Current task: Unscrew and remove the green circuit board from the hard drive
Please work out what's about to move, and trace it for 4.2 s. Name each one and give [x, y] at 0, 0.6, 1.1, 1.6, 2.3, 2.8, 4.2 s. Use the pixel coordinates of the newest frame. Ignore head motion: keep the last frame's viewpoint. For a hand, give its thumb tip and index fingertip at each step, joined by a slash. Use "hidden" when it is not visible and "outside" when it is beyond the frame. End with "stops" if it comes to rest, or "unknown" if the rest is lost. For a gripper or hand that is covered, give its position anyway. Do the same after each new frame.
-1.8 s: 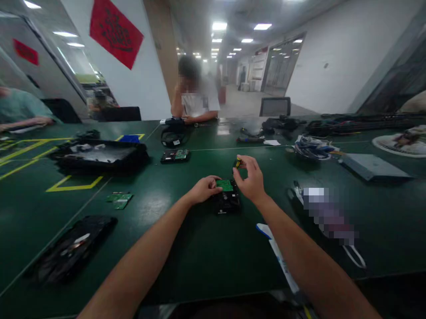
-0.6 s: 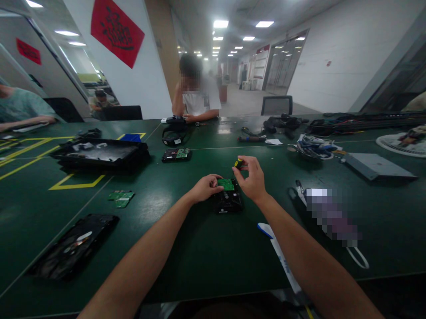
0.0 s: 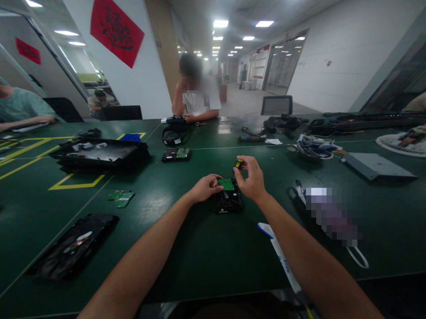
right hand: [237, 169]/[237, 157] [235, 168]/[236, 157] [238, 166]/[236, 154] [238, 167]/[236, 152] [237, 169]/[237, 154] [237, 168]/[238, 154] [239, 169]/[246, 150]

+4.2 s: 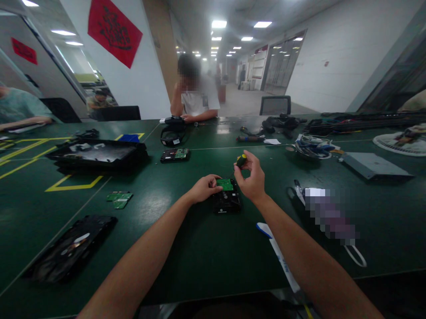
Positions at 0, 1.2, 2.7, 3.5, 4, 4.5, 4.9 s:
yellow and black screwdriver: [240, 162] [238, 178] [249, 178] [251, 177] [246, 176] [251, 166] [256, 174]
left hand: [221, 188]/[213, 188] [221, 188]/[213, 188] [222, 192]/[219, 173] [223, 193]/[222, 174] stops
right hand: [238, 168]/[245, 150] [230, 182]/[229, 179] [241, 181]/[243, 179] [247, 179]/[246, 179] [241, 177]/[241, 177] [245, 167]/[244, 167] [243, 167]/[244, 166]

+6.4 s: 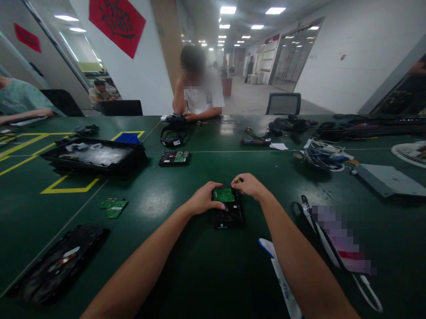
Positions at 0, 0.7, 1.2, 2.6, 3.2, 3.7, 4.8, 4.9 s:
yellow and black screwdriver: [240, 181] [241, 184] [238, 185] [245, 183] [240, 166] [236, 170] stops
right hand: [233, 186]/[232, 186] [232, 187]/[232, 187] [229, 189]/[229, 189] [234, 184]/[232, 182] [234, 171]/[236, 161] [230, 175]/[232, 166] stops

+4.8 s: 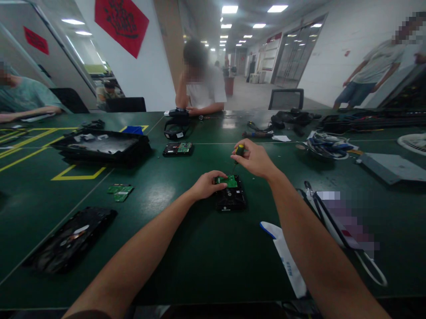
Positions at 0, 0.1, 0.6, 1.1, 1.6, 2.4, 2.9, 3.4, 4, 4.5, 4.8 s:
yellow and black screwdriver: [239, 152] [239, 152] [239, 152] [234, 158] stops
right hand: [234, 157]/[235, 149] [234, 157]/[235, 150] [235, 157]/[235, 149] [231, 153]/[225, 149] [232, 150]/[230, 154] [236, 147]/[230, 149] [235, 146]/[230, 150] [233, 147]/[230, 149] [234, 147]/[231, 151] [232, 150]/[233, 152] [233, 148]/[229, 148]

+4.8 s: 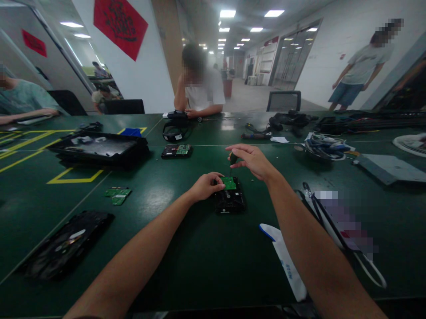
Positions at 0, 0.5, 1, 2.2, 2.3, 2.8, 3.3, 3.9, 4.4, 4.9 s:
right hand: [232, 150]/[228, 151] [233, 149]/[229, 151] [232, 149]/[229, 152] [231, 150]/[227, 152] [233, 148]/[227, 151] [237, 146]/[231, 149] [238, 144]/[233, 149] [233, 149]/[231, 149] stops

